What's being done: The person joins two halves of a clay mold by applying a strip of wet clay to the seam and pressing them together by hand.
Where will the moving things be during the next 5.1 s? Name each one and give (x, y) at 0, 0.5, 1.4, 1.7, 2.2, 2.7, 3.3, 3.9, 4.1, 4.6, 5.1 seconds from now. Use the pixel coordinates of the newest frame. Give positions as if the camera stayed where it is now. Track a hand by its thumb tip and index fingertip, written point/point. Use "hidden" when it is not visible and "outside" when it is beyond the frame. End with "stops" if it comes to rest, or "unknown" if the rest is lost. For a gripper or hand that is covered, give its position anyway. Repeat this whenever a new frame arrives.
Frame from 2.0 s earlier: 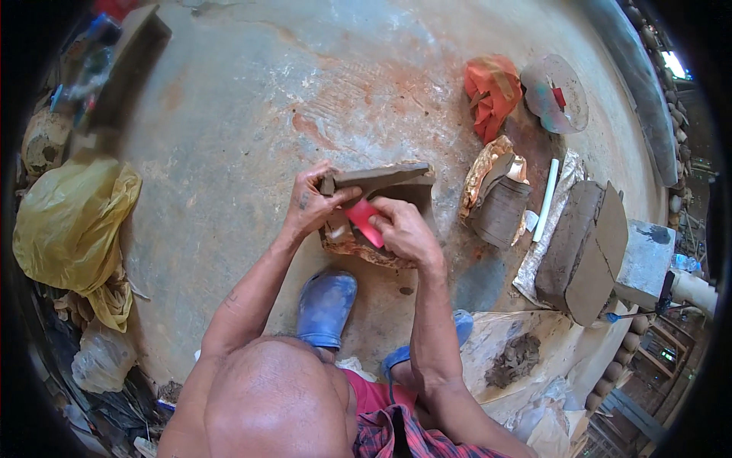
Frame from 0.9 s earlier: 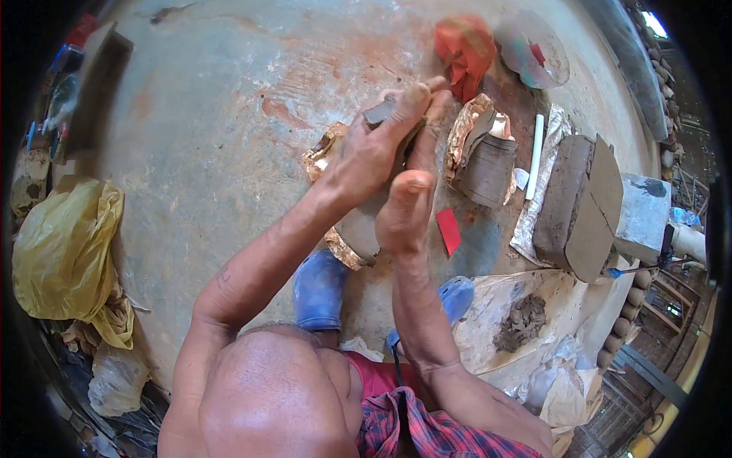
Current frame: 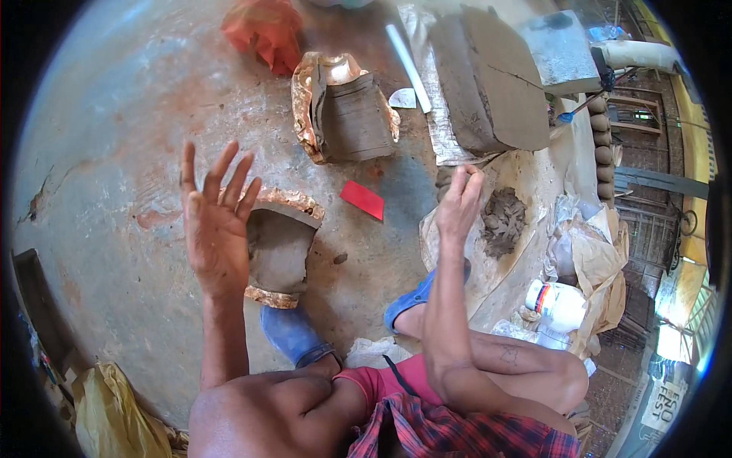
clay-lined plaster mold half: (274, 246) (274, 246) (274, 246) (274, 246) (274, 246) (274, 246) (274, 246) (274, 246) (274, 246) (250, 248) (275, 223)
flat piece of wet clay: (447, 181) (410, 185) hidden hidden (399, 193) (405, 193) (408, 192) (411, 190) (411, 190) (416, 189) (419, 189)
left hand: (173, 196)/(181, 146) (175, 198)/(159, 167) (149, 225)/(124, 204) (148, 237)/(123, 218) (151, 229)/(124, 211) (150, 231)/(123, 213) (143, 241)/(117, 225) (149, 260)/(120, 249) (169, 265)/(141, 255) (201, 259)/(206, 245) (226, 211)/(232, 212)
right hand: (440, 165)/(446, 168) (402, 180)/(414, 176) (404, 115)/(434, 95) (391, 174)/(418, 147) (396, 208)/(402, 178) (409, 210)/(410, 190) (403, 152)/(425, 123) (423, 138)/(446, 110) (420, 141)/(441, 112) (392, 153)/(414, 121) (425, 172)/(436, 162)

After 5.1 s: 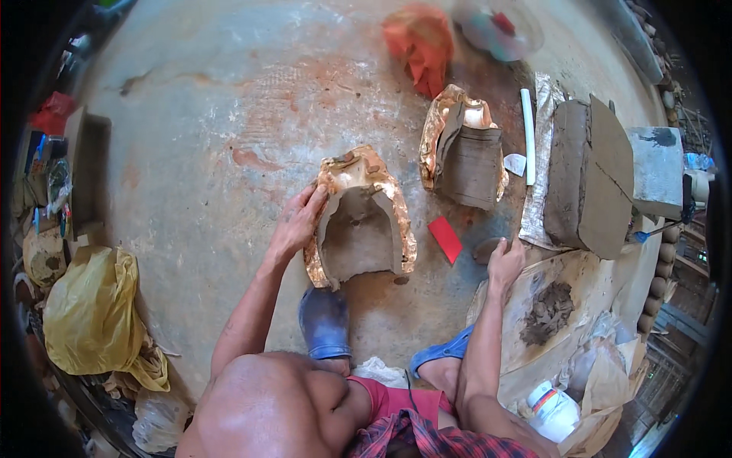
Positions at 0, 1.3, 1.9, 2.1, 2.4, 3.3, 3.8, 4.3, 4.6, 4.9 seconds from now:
flat piece of wet clay: (489, 251) (364, 168) (353, 173) (355, 172) (351, 172) (340, 179) (350, 179) (329, 183) (325, 180) (329, 176)
left hand: (320, 190)/(322, 194) (323, 168)/(328, 155) (337, 196)/(327, 171) (341, 196)/(332, 172) (338, 194)/(327, 161) (321, 211)/(321, 196) (321, 216)/(321, 202) (317, 214)/(321, 204) stops
right hand: (502, 238)/(514, 233) (383, 169)/(388, 156) (363, 169)/(369, 158) (360, 169)/(366, 158) (359, 167)/(367, 157) (353, 136)/(361, 92) (370, 116)/(363, 60) (357, 150)/(359, 96) (356, 165)/(360, 112) (351, 155)/(363, 115)

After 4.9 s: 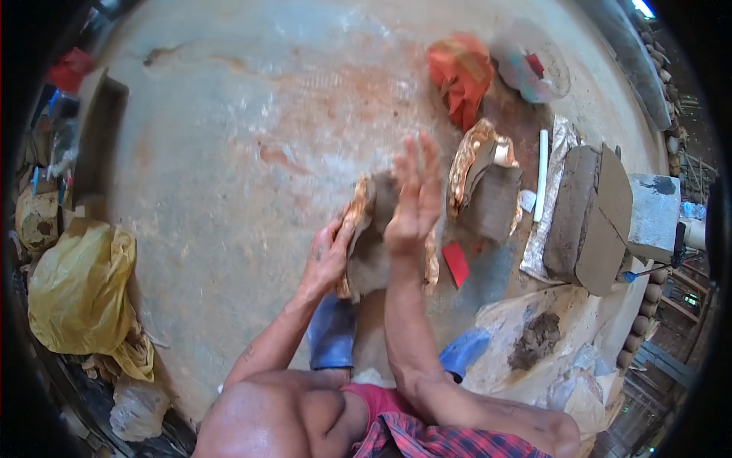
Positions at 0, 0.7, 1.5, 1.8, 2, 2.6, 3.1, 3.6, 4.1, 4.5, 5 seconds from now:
clay-lined plaster mold half: (380, 238) (380, 238) (380, 238) (380, 238) (380, 238) (380, 238) (380, 238) (400, 240) (352, 234) (359, 242) (353, 252)
red plastic scraper: (455, 264) (455, 264) (455, 264) (455, 264) (455, 264) (455, 264) (455, 264) (462, 263) (433, 214) (400, 174) (394, 218)
flat piece of wet clay: (382, 192) (389, 187) (393, 190) (390, 194) (391, 196) (399, 213) (399, 213) (399, 213) (389, 196) (390, 196) hidden
left hand: (348, 225)/(353, 218) (361, 223)/(358, 205) (367, 222)/(364, 204) (362, 221)/(363, 204) (363, 220)/(365, 207) (362, 220)/(365, 208) (361, 221)/(361, 208) (371, 224)/(365, 210) (341, 207)/(323, 167) (387, 224)/(359, 144) (383, 229)/(387, 170)
right hand: (410, 177)/(422, 140) (385, 187)/(402, 175) (400, 193)/(396, 178) (405, 215)/(399, 180) (405, 216)/(401, 178) (444, 153)/(446, 98) (423, 164)/(429, 119) (473, 270)/(482, 262) (438, 223)/(439, 211) (414, 179)/(413, 165) (410, 220)/(403, 208)

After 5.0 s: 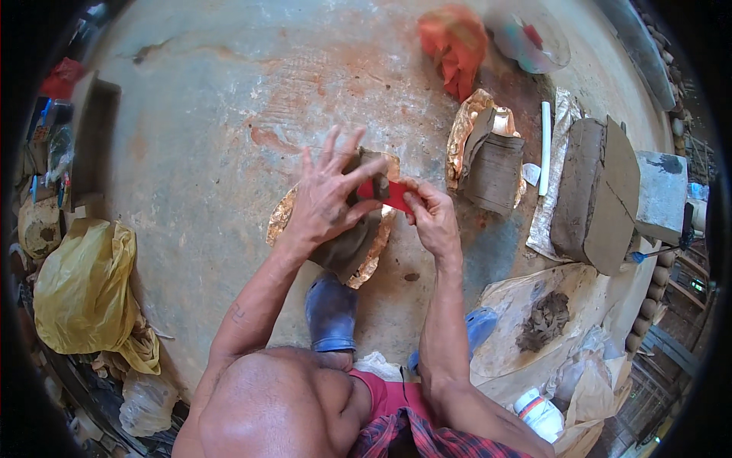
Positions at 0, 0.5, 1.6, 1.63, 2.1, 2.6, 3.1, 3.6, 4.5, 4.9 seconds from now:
clay-lined plaster mold half: (345, 229) (343, 216) (337, 204) (341, 203) (318, 220) stops
red plastic scraper: (388, 192) (384, 156) (458, 233) (458, 236) (457, 242) stops
rolled strip of wet clay: (373, 174) (313, 168) (285, 164) (281, 169) (282, 188) (383, 232) (396, 244) (410, 256) (376, 214) (376, 193)
left hand: (376, 204)/(377, 142) (335, 184)/(326, 155) (294, 170)/(292, 170) (289, 175)/(289, 175) (309, 167)/(321, 161) (277, 265)/(373, 91) (390, 333)/(439, 115) (340, 221)/(400, 107) (259, 204)/(401, 90) (293, 149)/(356, 97)
right hand: (405, 194)/(398, 183) (395, 164)/(394, 150) (472, 232)/(467, 225) (475, 236)/(471, 230) (416, 155)/(408, 114) (343, 304)/(393, 117) (516, 342)/(514, 94) (353, 375)/(442, 101) (473, 138)/(500, 64) (590, 308)/(595, 150)

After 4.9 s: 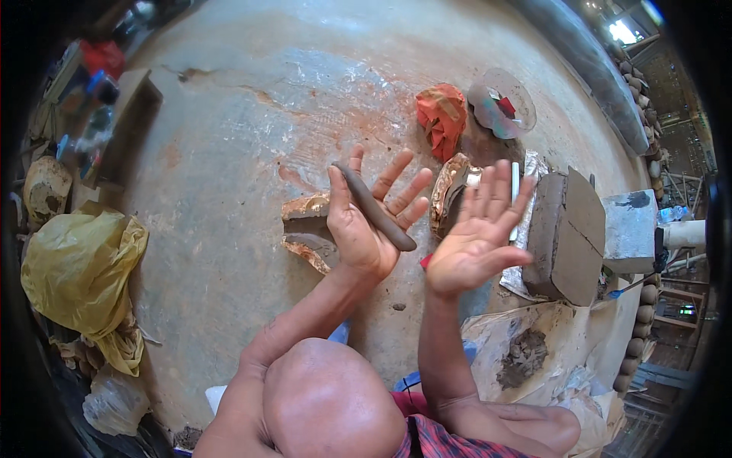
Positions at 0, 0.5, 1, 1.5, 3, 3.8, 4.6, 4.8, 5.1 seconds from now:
clay-lined plaster mold half: (320, 229) (320, 229) (320, 229) (342, 243) (339, 246) (332, 241) (346, 234) (336, 240) (337, 241)
rolled strip of wet clay: (375, 210) (380, 207) (341, 199) (324, 172) (328, 213) (317, 215) hidden hidden hidden
left hand: (329, 170)/(366, 147) (300, 192)/(385, 142) (281, 168)/(348, 134) (295, 207)/(297, 184) (311, 209)/(314, 212) (314, 217)/(314, 220) (330, 217)/(316, 224) (322, 226)/(313, 228) (327, 229)/(314, 213)
right hand: (525, 256)/(521, 172) (406, 181)/(436, 139) (372, 182)/(384, 153) (322, 172)/(326, 166) (328, 219)/(330, 206) (316, 221)/(321, 216) (401, 215)/(404, 209) (389, 222)/(392, 216) (404, 226)/(405, 221)

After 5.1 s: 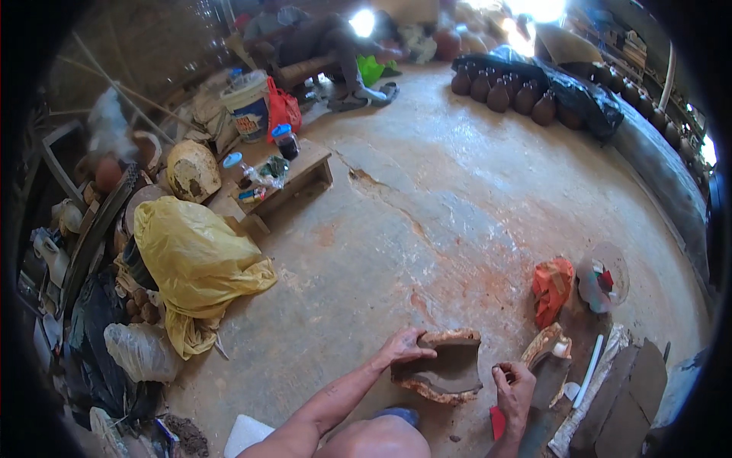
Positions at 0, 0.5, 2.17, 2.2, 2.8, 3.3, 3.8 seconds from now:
clay-lined plaster mold half: (439, 366) (452, 363) (450, 355) stops
red plastic scraper: (498, 423) (498, 423) (427, 347) (427, 348) (416, 354) (427, 387) (501, 428)
left hand: (437, 354)/(430, 337) (443, 353)/(441, 322) (434, 387)/(407, 356) (438, 396)/(404, 361) (446, 396)/(401, 367) (443, 396)/(416, 370) (423, 386)/(426, 384)
right hand: (500, 370)/(502, 368) (543, 400)/(543, 399) (438, 360)/(437, 353) (437, 361)/(436, 355) (433, 365)/(437, 364) (442, 389)/(447, 386) (512, 432)/(523, 424)

